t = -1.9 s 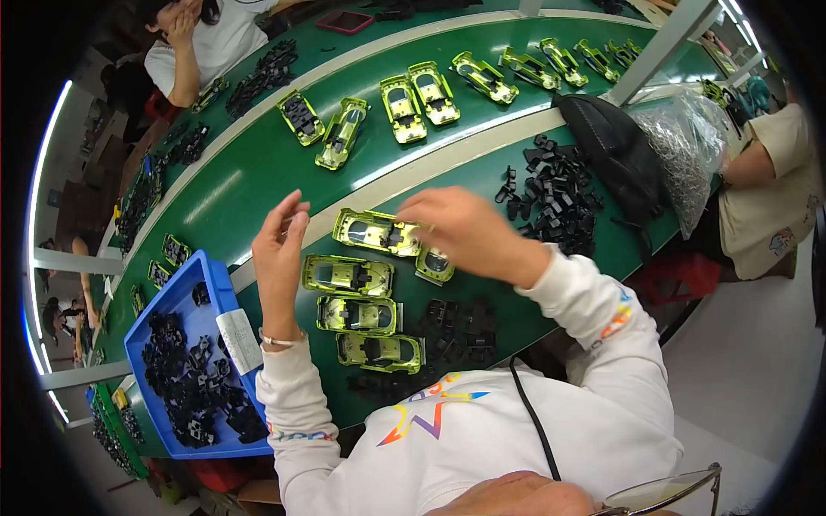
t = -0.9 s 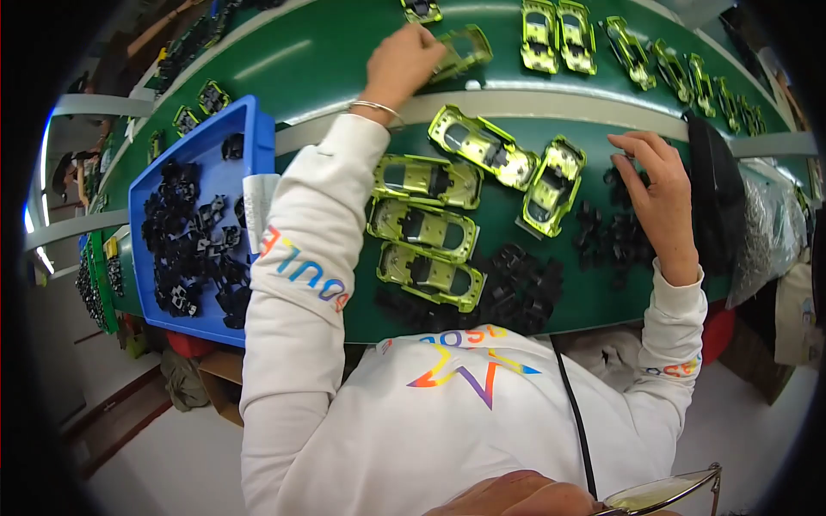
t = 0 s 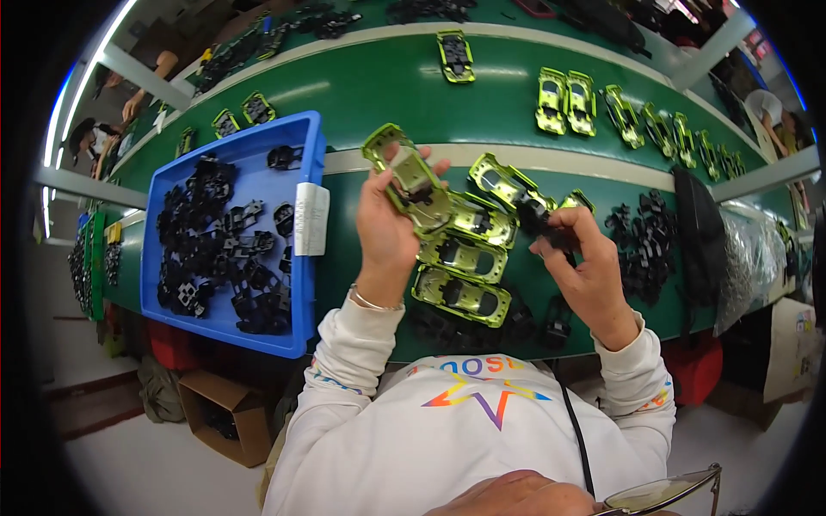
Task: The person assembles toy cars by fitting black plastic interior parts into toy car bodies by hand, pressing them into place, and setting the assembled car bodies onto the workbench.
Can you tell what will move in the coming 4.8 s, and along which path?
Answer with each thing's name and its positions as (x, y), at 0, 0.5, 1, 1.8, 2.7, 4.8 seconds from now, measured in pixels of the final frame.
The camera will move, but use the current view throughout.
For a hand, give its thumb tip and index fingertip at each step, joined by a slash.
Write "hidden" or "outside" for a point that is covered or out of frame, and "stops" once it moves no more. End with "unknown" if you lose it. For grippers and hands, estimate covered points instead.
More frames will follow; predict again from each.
lime green toy car body: (408, 179) (400, 176) (399, 179) (407, 178) (403, 180) (455, 210)
black plastic car interior: (539, 222) (446, 218) (457, 221) (409, 176) (404, 180) (456, 209)
left hand: (386, 170)/(399, 144) (388, 171)/(394, 151) (381, 172)/(393, 155) (378, 189)/(397, 156) (374, 190)/(389, 158) (443, 209)/(428, 163)
right hand: (546, 249)/(546, 222) (458, 248)/(446, 174) (464, 250)/(462, 208) (421, 203)/(428, 155) (414, 216)/(422, 162) (424, 182)/(421, 181)

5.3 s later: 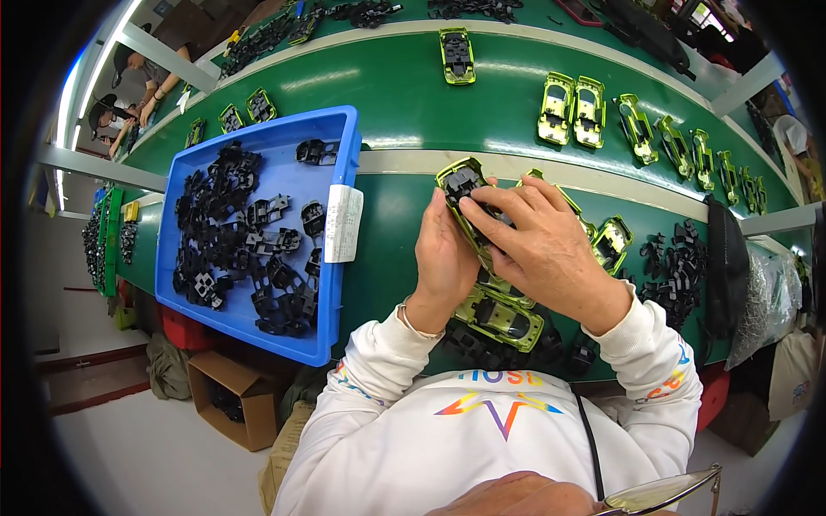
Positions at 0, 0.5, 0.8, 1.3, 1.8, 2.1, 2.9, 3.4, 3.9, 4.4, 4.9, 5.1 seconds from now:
lime green toy car body: (478, 214) (480, 206) (456, 207) (490, 194) (482, 194) (502, 200) (511, 211) (507, 207) (501, 204) (462, 138) (500, 185) (494, 191)
black plastic car interior: (475, 210) (482, 210) (458, 200) (491, 186) (482, 187) (501, 193) (510, 204) (506, 200) (502, 197) (461, 130) (500, 176) (494, 182)
small black plastic part: hidden hidden hidden hidden (649, 236) (632, 198) (513, 190) (507, 196) (504, 194) (464, 126) (503, 173) (496, 178)
left hand: (433, 191)/(478, 174) (467, 212)/(478, 184) (456, 188)/(463, 156) (497, 188)/(502, 163) (461, 174)/(482, 156) (469, 175)/(505, 162) (504, 217)/(505, 170) (501, 221)/(497, 165) (497, 213)/(501, 170) (462, 141)/(467, 104) (501, 194)/(490, 140) (494, 201)/(484, 154)
right hand: (496, 247)/(472, 208) (497, 253)/(482, 204) (641, 225)/(641, 197) (653, 243)/(658, 233) (650, 241)/(654, 230) (626, 206)/(637, 190) (531, 199)/(518, 177) (526, 215)/(513, 195) (516, 212)/(514, 179) (610, 219)/(609, 197) (514, 192)/(519, 156) (508, 192)/(514, 160)

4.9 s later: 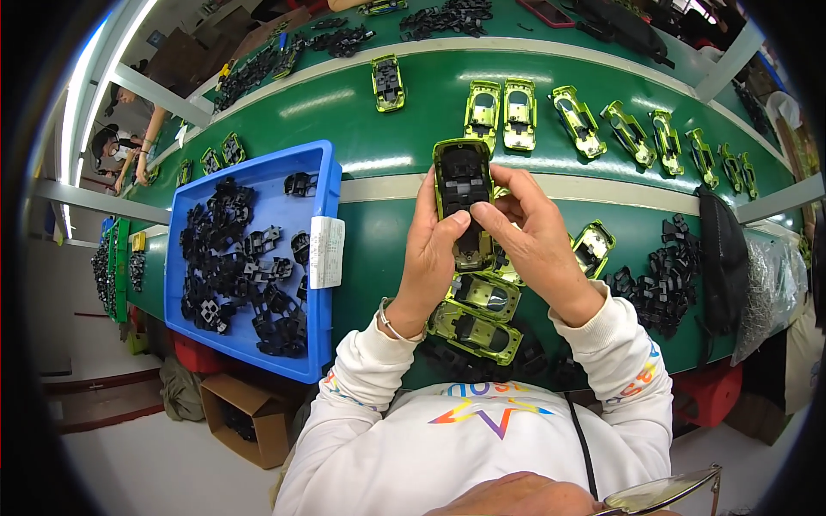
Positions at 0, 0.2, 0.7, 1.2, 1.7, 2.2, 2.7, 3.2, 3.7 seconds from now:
lime green toy car body: (465, 204) (460, 210) (466, 219) (477, 235) (470, 231) (469, 233) (388, 133) (383, 97) (366, 102)
black plastic car interior: (463, 195) (459, 201) (466, 214) (476, 230) (469, 225) (469, 226) (386, 128) (384, 93) (367, 100)
small black plastic part: (463, 192) (459, 198) (466, 211) (476, 226) (470, 220) (470, 220) (384, 124) hidden hidden
lime green toy car body: (481, 112) (481, 112) (481, 112) (481, 112) (481, 112) (481, 112) (481, 112) (481, 112) (447, 116)
left hand: (461, 214)/(451, 162) (457, 220)/(448, 175) (448, 219)/(452, 178) (462, 243)/(464, 192) (465, 242)/(462, 192) (462, 235)/(464, 196) (381, 130)/(369, 115) (380, 95)/(369, 77) (434, 104)/(417, 87)
right hand: (474, 211)/(480, 173) (470, 211)/(477, 178) (492, 238)/(489, 195) (505, 249)/(509, 239) (500, 248)/(502, 237) (495, 253)/(494, 241) (580, 211)/(578, 189) (638, 251)/(640, 238) (639, 286)/(646, 270)

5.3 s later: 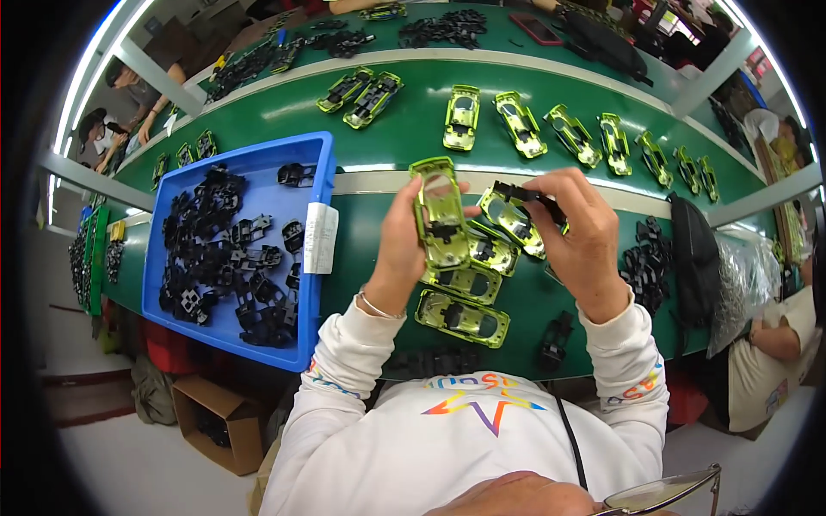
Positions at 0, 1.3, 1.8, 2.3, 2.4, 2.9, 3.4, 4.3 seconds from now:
black plastic car interior: (529, 199) (442, 211) (434, 211) stops
left hand: (412, 179)/(446, 174) (397, 194)/(444, 183) (392, 197)/(418, 167) (393, 200)/(421, 173) (394, 200)/(422, 174) (392, 201)/(439, 185) (395, 205)/(435, 186) (416, 191)/(426, 176)
right hand: (530, 218)/(527, 196) (474, 247)/(453, 209) (457, 259)/(447, 221) (452, 255)/(447, 213) (452, 255)/(447, 212) (454, 252)/(450, 207) (463, 263)/(448, 217) (474, 248)/(466, 218)

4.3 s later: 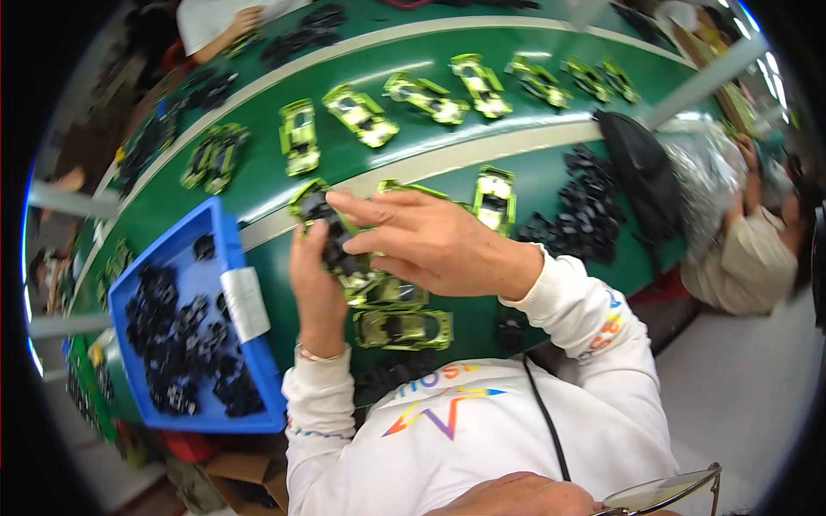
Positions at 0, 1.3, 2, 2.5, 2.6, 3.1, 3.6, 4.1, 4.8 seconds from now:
lime green toy car body: (337, 240) (341, 238) (349, 236) (356, 240) (354, 242) (360, 232) (367, 236) (386, 229) (409, 238)
black plastic car interior: (336, 233) (335, 230) (344, 226) (351, 231) (349, 233) (356, 224) (362, 225) (384, 218) (406, 230)
small black plastic part: hidden (338, 225) (347, 219) (356, 229) (356, 232) (363, 225) (370, 229) (386, 234) (410, 171)
left hand: (318, 220)/(327, 197) (365, 236)/(342, 190) (351, 234)/(350, 193) (371, 248)/(354, 198) (367, 252)/(354, 200) (373, 244)/(359, 193) (372, 243)/(356, 196) (399, 248)/(370, 197) (411, 250)/(390, 203)
right hand: (390, 261)/(366, 237) (366, 229)/(345, 221) (380, 240)/(359, 224) (393, 245)/(378, 233) (397, 247)/(379, 237) (394, 236)/(384, 223) (401, 243)/(397, 231) (409, 240)/(411, 232) (424, 191)/(433, 181)

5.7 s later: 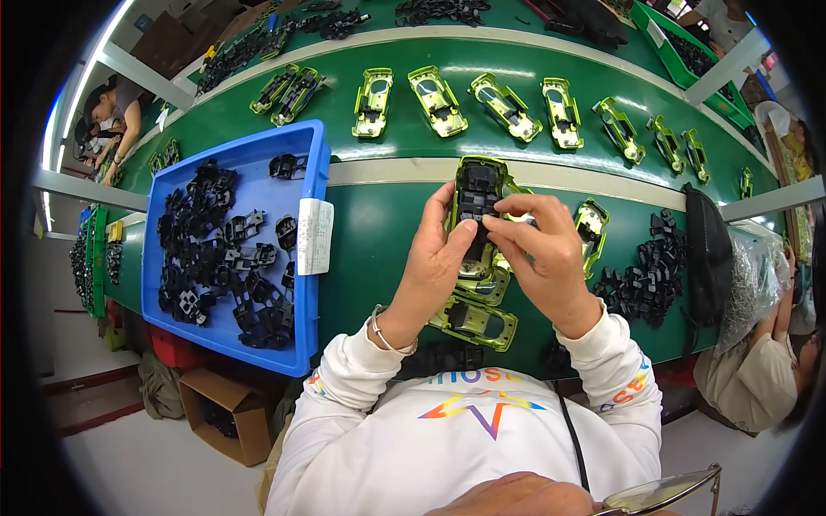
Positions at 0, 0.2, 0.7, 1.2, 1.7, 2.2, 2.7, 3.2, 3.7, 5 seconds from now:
lime green toy car body: (476, 217) (467, 212) (328, 78) (368, 87) (341, 92) (307, 100) stops
black plastic car interior: (476, 206) (467, 203) (325, 70) (366, 82) (340, 88) (307, 97) stops
lime green toy car body: (372, 103) (372, 103) (372, 103) (372, 103) (372, 103) (390, 163) (539, 271) (437, 225) (422, 213) (452, 200)
black plastic car interior: (556, 355) (556, 355) (556, 355) (556, 355) (556, 355) (554, 343) (536, 328) (505, 248) (447, 207) (444, 196)
left hand: (470, 220)/(461, 186) (460, 215)/(453, 181) (324, 80)/(307, 76) (324, 97)/(322, 99) (335, 76)/(313, 77) (381, 113)/(348, 111) (398, 118)/(386, 111) (418, 172)/(435, 154) (426, 186)/(443, 169) (414, 196)/(435, 175)
right hand: (498, 238)/(493, 223) (487, 224)/(481, 207) (573, 239)/(571, 218) (579, 242)/(575, 231) (634, 262)/(634, 251) (537, 369)/(558, 337) (566, 332)/(551, 303) (541, 264)/(535, 237) (475, 254)/(462, 204) (460, 244)/(467, 194)

